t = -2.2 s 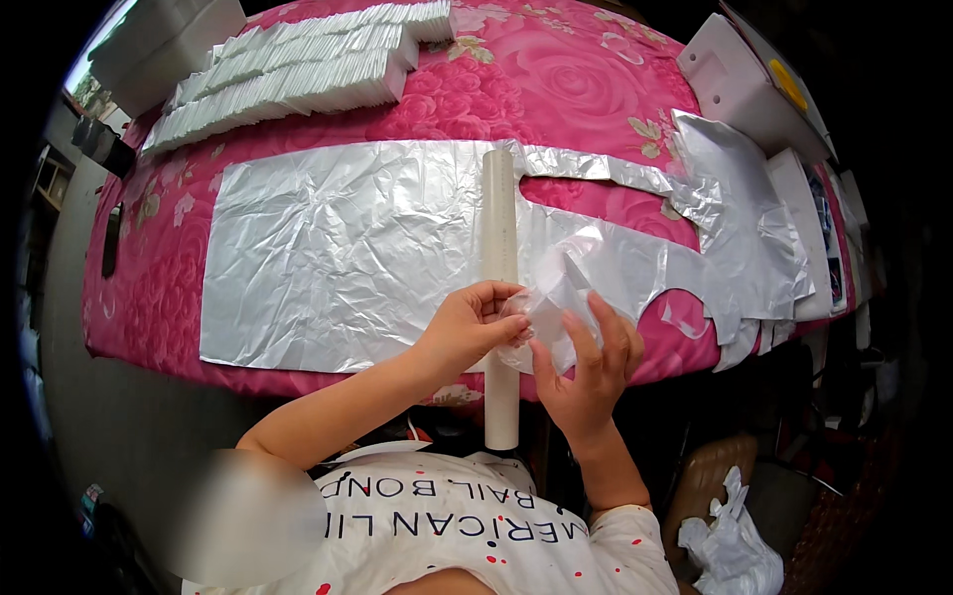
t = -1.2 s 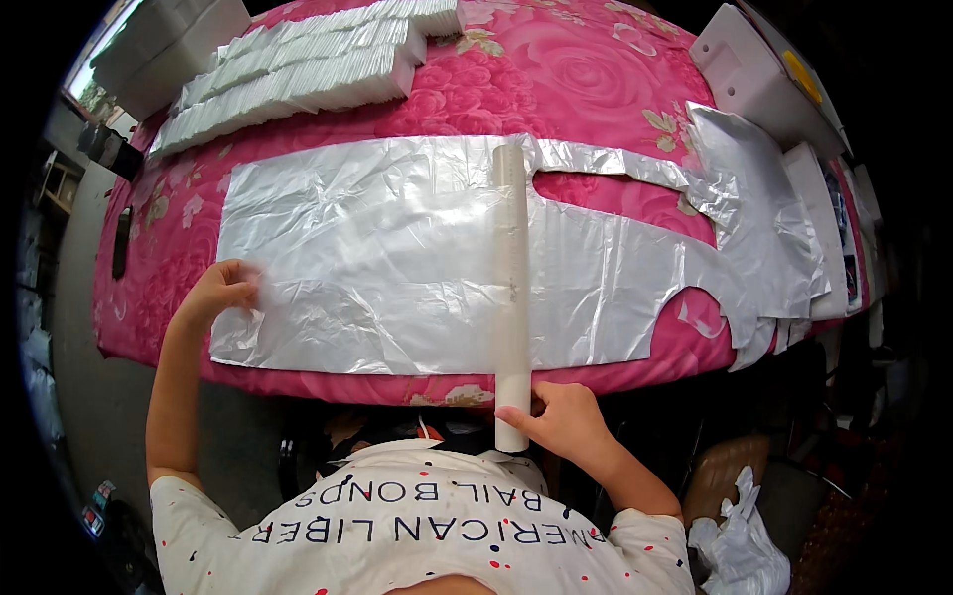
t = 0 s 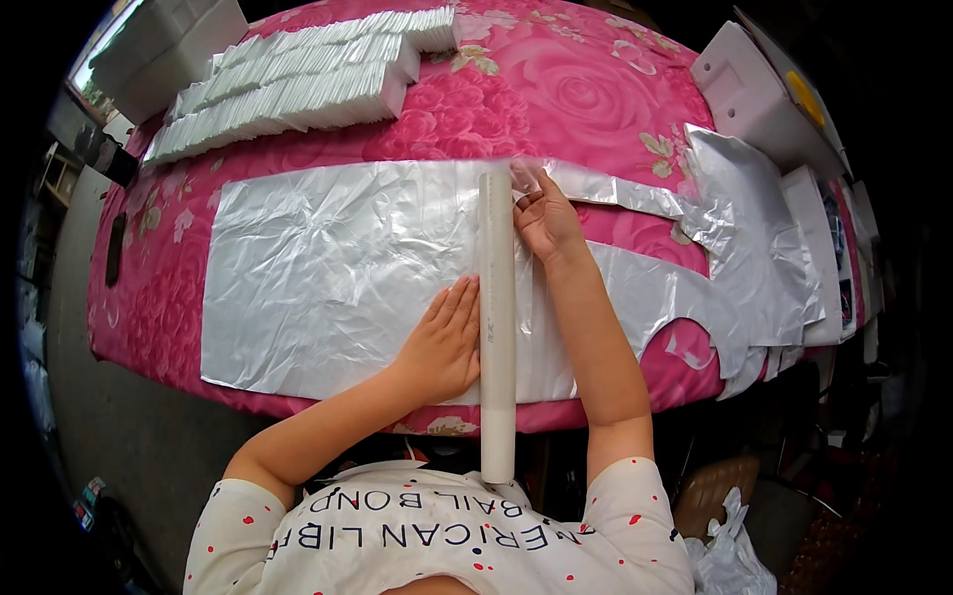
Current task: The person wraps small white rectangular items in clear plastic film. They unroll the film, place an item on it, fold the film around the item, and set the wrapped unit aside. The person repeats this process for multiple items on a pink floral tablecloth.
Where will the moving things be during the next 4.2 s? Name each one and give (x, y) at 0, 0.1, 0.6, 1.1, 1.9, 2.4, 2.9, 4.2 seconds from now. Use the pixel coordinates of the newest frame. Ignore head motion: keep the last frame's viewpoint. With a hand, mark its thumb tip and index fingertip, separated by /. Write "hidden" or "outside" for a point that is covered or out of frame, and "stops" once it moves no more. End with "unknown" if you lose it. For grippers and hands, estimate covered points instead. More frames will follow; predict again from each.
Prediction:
long off-white plastic tube: (497, 312) (497, 312) (497, 312) (497, 312) (490, 324) (279, 319) (231, 304) (359, 370)
thin translucent white plastic apron: (432, 253) (434, 251) (430, 253) (393, 252) (380, 252) (279, 302) (233, 285) (374, 333)
left hand: (479, 346)/(480, 290) (477, 350)/(477, 292) (476, 351)/(478, 292) (497, 345)/(499, 292) (440, 169)/(469, 187) (174, 335)/(201, 312) (254, 413)/(217, 382) (327, 441)/(337, 438)
right hand: (541, 167)/(522, 167) (588, 164)/(573, 157) (728, 143)/(719, 121) (237, 297)/(237, 264) (508, 357)/(502, 301) (283, 425)/(260, 392) (227, 336)/(207, 305) (453, 215)/(452, 215)

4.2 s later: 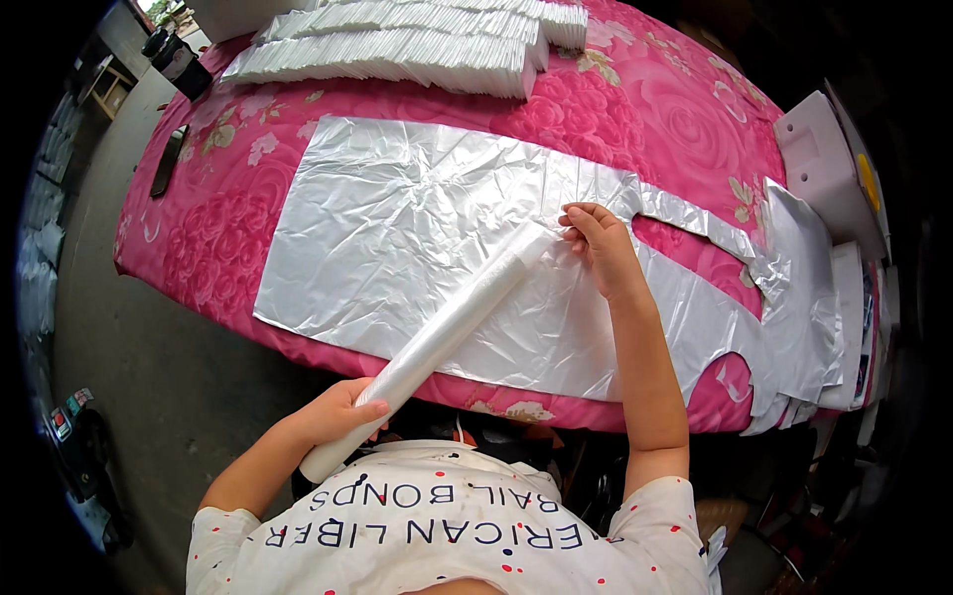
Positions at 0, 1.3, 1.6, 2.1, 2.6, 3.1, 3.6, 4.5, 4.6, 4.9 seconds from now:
long off-white plastic tube: (439, 339) (479, 353) (505, 283) (508, 274) (594, 266) (540, 208) (541, 192) stops
thin translucent white plastic apron: (469, 305) (537, 293) (543, 269) (541, 264) (533, 294) (524, 299) (525, 307) (532, 279) stops
left hand: (390, 406)/(394, 404) (432, 376)/(444, 332) (490, 392)/(512, 337) (496, 434)/(524, 376) (486, 416)/(527, 378) (491, 414)/(531, 390) (477, 422)/(511, 399) (524, 366)/(524, 300) (524, 365)/(524, 300) (516, 345)/(522, 293)
right hand: (570, 209)/(563, 208) (616, 216)/(618, 228) (574, 202)/(582, 212) (548, 319)/(549, 273) (647, 333)/(654, 289) (587, 235)/(578, 198) (540, 377)/(512, 348) (538, 296)/(548, 315) (538, 298)/(548, 313) (541, 317)/(547, 277)

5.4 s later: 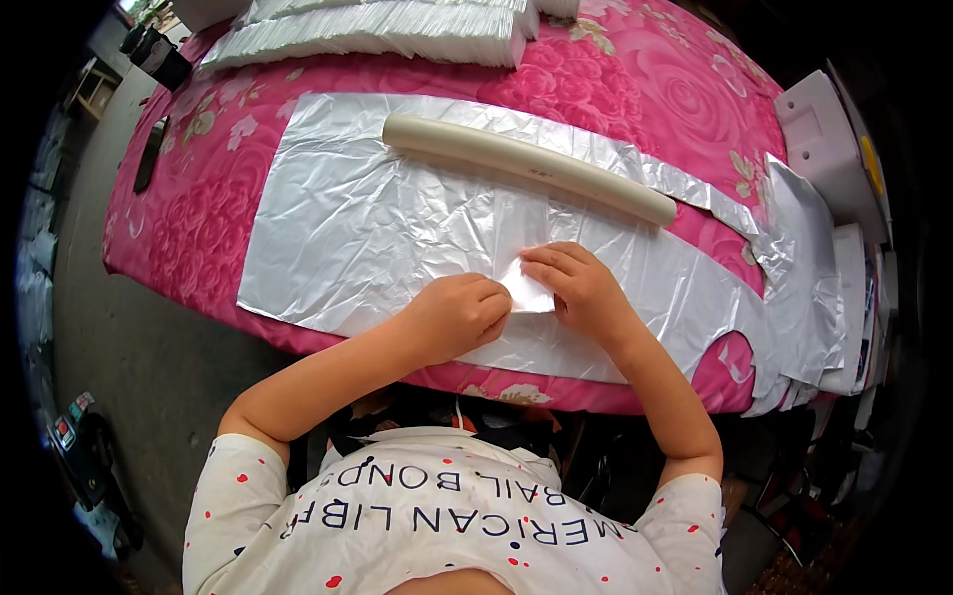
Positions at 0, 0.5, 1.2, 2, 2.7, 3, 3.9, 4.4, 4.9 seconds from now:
long off-white plastic tube: (535, 164) (535, 164) (535, 164) (535, 164) (535, 164) (535, 164) (542, 258) (598, 280) (595, 281)
thin translucent white plastic apron: (526, 268) (507, 290) (504, 267) (507, 263) (501, 205) (497, 179) (604, 97) stops
thin translucent white plastic apron: hidden hidden hidden hidden hidden hidden (579, 252) (579, 252) (637, 285)
left hand: (495, 329)/(497, 314) (486, 338)/(495, 284) (480, 282)/(470, 215) (513, 320)/(484, 234) (389, 400)/(390, 388) (390, 385)/(394, 355) (530, 363)/(543, 305) (586, 376)/(607, 326) (587, 377)/(607, 328)
right hand: (552, 292)/(528, 272) (534, 311)/(530, 301) (525, 263)/(533, 286) (532, 292)/(546, 271) (386, 388)/(380, 371) (525, 181)/(529, 179) (572, 358)/(587, 314) (748, 340)/(761, 327) (765, 357)/(769, 363)

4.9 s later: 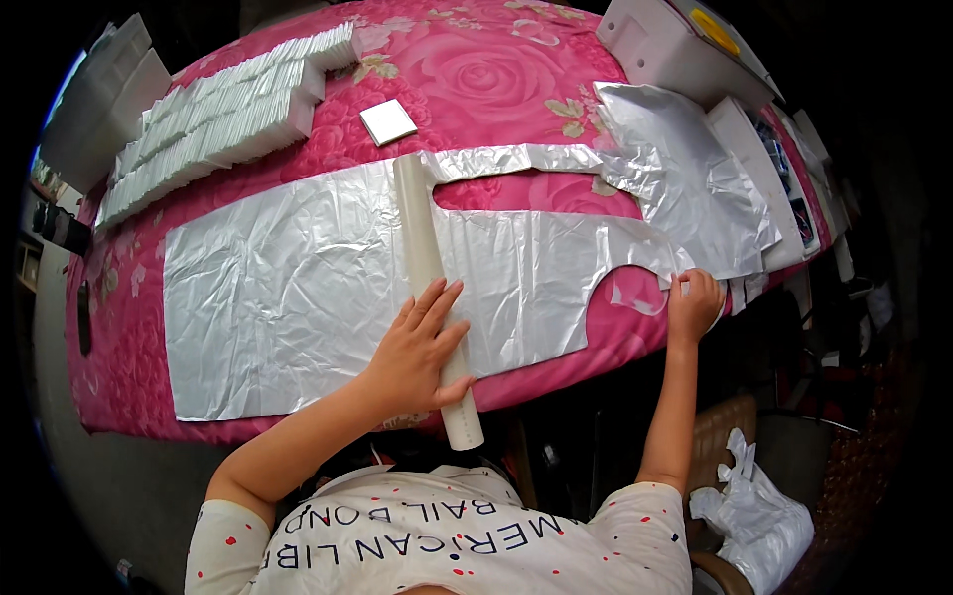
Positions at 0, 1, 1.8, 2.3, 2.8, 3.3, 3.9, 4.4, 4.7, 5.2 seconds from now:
long off-white plastic tube: (432, 290) (427, 291) (429, 292) (423, 295) (420, 295) (420, 295) (420, 295) (420, 295) (407, 303) (221, 340)
thin translucent white plastic apron: (476, 275) (486, 280) (361, 276) (363, 262) (366, 259) (354, 252) (345, 262) (334, 259) (327, 255) (283, 289)
left hand: (464, 380)/(463, 327) (392, 332)/(391, 340) (303, 326)/(306, 291) (412, 316)/(409, 263) (408, 319)/(405, 266) (412, 318)/(407, 265) (421, 314)/(416, 262) (358, 177)/(398, 187) (325, 177)/(360, 183) (142, 398)/(162, 374)
right hand: (678, 274)/(686, 278) (614, 260)/(614, 254) (448, 430)/(465, 423) (437, 317)/(460, 344) (544, 138)/(527, 131) (638, 75)/(617, 53) (183, 334)/(186, 296) (442, 311)/(435, 270) (419, 331)/(403, 280) (243, 377)/(219, 345)

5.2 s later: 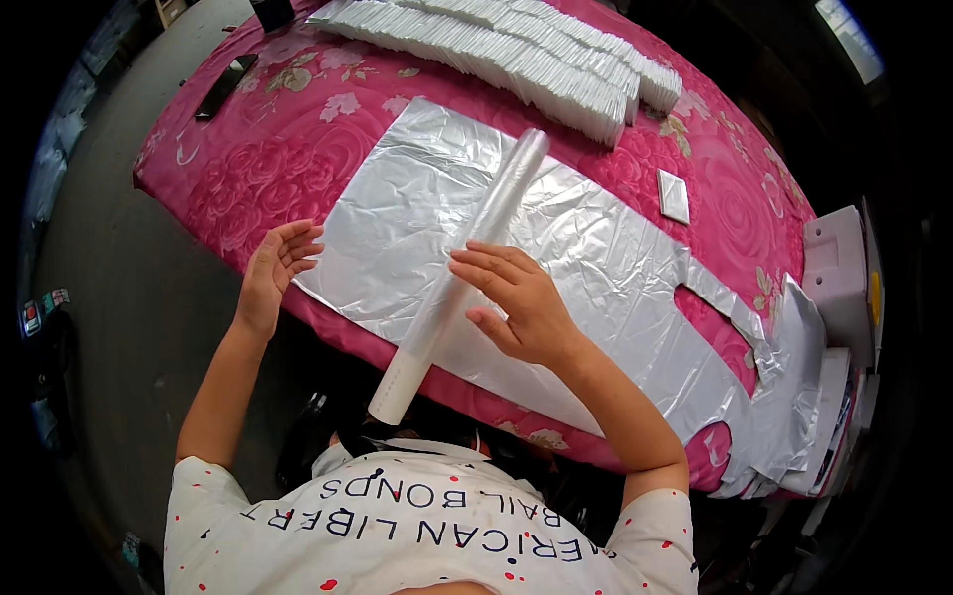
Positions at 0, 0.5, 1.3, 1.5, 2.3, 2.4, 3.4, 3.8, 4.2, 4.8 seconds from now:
long off-white plastic tube: (463, 271) (360, 222) (485, 296) (480, 344) (473, 364) (460, 380) (589, 352) stops
thin translucent white plastic apron: (474, 235) (374, 197) (505, 273) (522, 314) (540, 323) (598, 317) (557, 313) (560, 312) (562, 311) (594, 304)
left hand: (273, 231)/(312, 222) (340, 345)/(294, 283) (415, 369)/(425, 374) (401, 403)/(410, 421) (364, 432)/(384, 444) (335, 444)/(353, 447) outside (801, 567)/outside outside (492, 435)/(531, 379)
right hand: (459, 321)/(446, 268) (349, 196)/(373, 139) (513, 235)/(523, 223) (614, 240)/(615, 230) (644, 263)/(638, 273) (689, 270)/(683, 278) (642, 250)/(639, 260) (644, 246)/(642, 256) (641, 247)/(637, 257) (658, 246)/(662, 237)

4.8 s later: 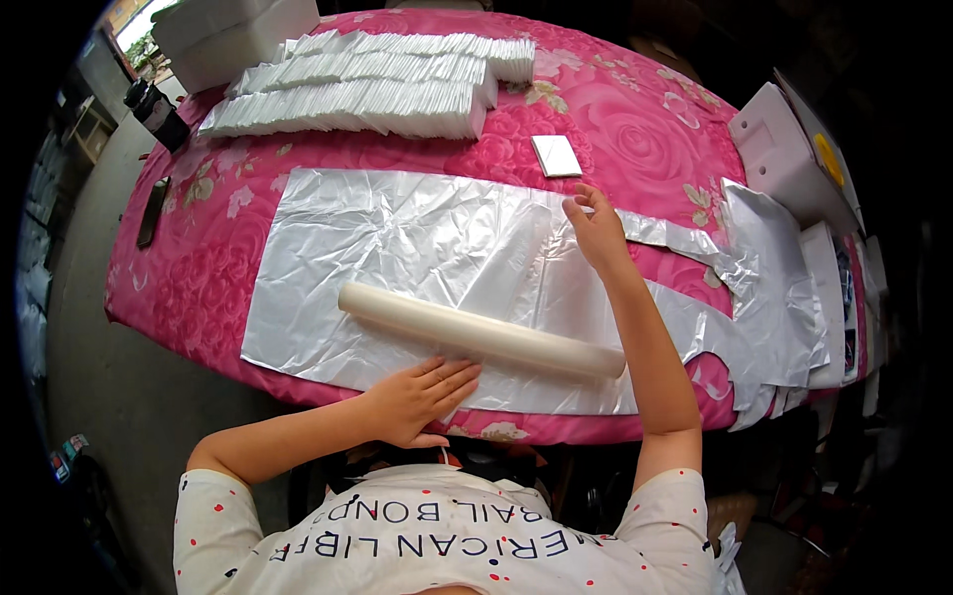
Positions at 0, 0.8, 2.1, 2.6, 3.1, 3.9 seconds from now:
long off-white plastic tube: (481, 333) (530, 330) (511, 220) stops
thin translucent white plastic apron: (506, 290) (500, 302) (486, 355) (492, 306) (485, 304) (484, 342)
left hand: (452, 444)/(471, 381) (459, 441)/(498, 401) (461, 398)/(472, 339) (483, 381)/(481, 317) (466, 358)/(475, 333) (458, 365)/(467, 324)
right hand: (552, 209)/(558, 199) (568, 357)/(560, 315) (507, 362)/(497, 352) (501, 314)/(505, 331) (506, 335)/(495, 302) (505, 350)/(500, 342)

